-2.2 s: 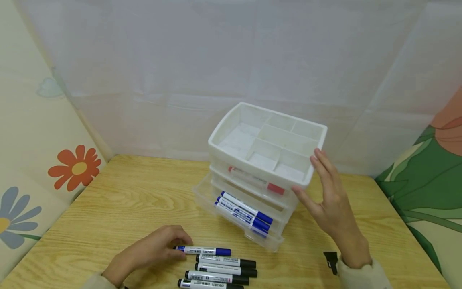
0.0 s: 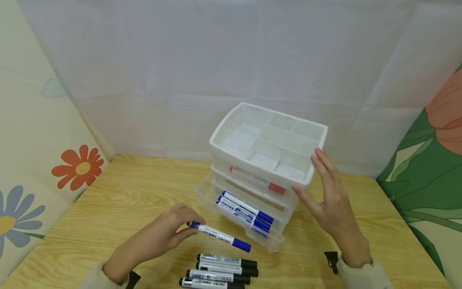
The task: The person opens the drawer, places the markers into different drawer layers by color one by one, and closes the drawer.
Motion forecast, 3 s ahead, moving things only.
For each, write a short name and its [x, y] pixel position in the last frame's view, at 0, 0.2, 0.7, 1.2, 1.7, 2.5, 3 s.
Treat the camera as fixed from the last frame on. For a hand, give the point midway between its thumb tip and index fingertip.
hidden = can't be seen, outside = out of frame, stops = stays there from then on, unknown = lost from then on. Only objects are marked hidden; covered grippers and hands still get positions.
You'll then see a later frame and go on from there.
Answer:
blue-capped whiteboard marker: [219, 236] [222, 233] [233, 218] [239, 202] [247, 200] [249, 201] [253, 200]
left hand: [205, 232] [206, 229] [217, 212] [226, 197] [237, 192] [241, 193] [241, 190]

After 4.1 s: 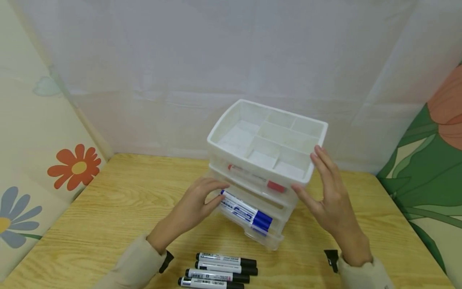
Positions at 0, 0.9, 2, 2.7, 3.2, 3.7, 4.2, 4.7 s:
clear plastic drawer with blue markers: [239, 213] [239, 213] [239, 213] [239, 214] [240, 210] [243, 203] [246, 198] [249, 196]
left hand: [231, 193] [227, 206] [235, 228] [236, 224] [238, 216] [244, 207] [247, 201] [250, 197]

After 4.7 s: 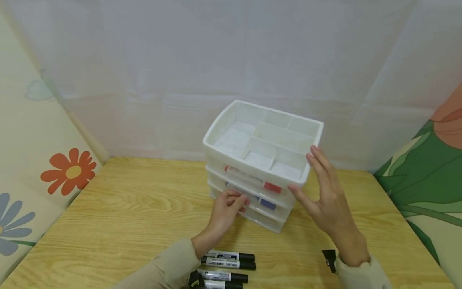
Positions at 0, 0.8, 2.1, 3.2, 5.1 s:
clear plastic drawer: [244, 214] [244, 213] [240, 220] stops
left hand: [247, 198] [244, 209] [240, 224] [234, 231] [214, 251]

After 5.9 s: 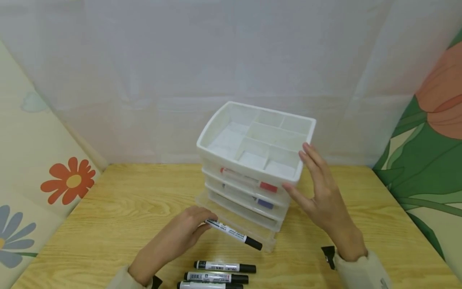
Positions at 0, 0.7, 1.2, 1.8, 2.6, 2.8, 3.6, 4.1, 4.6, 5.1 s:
black-capped whiteboard marker: [233, 233] [238, 215] [238, 217] [238, 218] [233, 223] [234, 224] [236, 228] stops
left hand: [217, 229] [228, 209] [231, 211] [229, 212] [223, 216] [224, 216] [222, 213] [220, 216] [216, 223] [213, 234]

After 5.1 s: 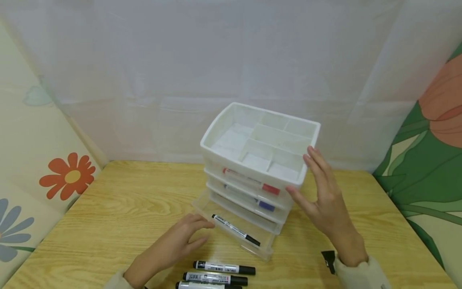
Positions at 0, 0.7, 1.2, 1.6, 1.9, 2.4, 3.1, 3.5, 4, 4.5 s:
black-capped whiteboard marker: [224, 267] [224, 267] [224, 267] [224, 269] [224, 267] [225, 264] [229, 251] [235, 236] [238, 224] [239, 223]
left hand: [214, 235] [212, 257] [211, 269] [210, 271] [208, 269] [211, 268] [213, 249] [219, 235] [223, 220] [227, 215]

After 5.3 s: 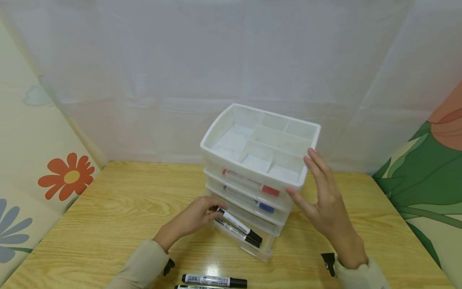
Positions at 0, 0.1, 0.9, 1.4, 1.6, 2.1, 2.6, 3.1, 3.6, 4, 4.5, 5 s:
left hand: [229, 215] [229, 216] [229, 215] [230, 213] [229, 215] [226, 222] [221, 229] [218, 240] [212, 252] [211, 262] [208, 278] [203, 286]

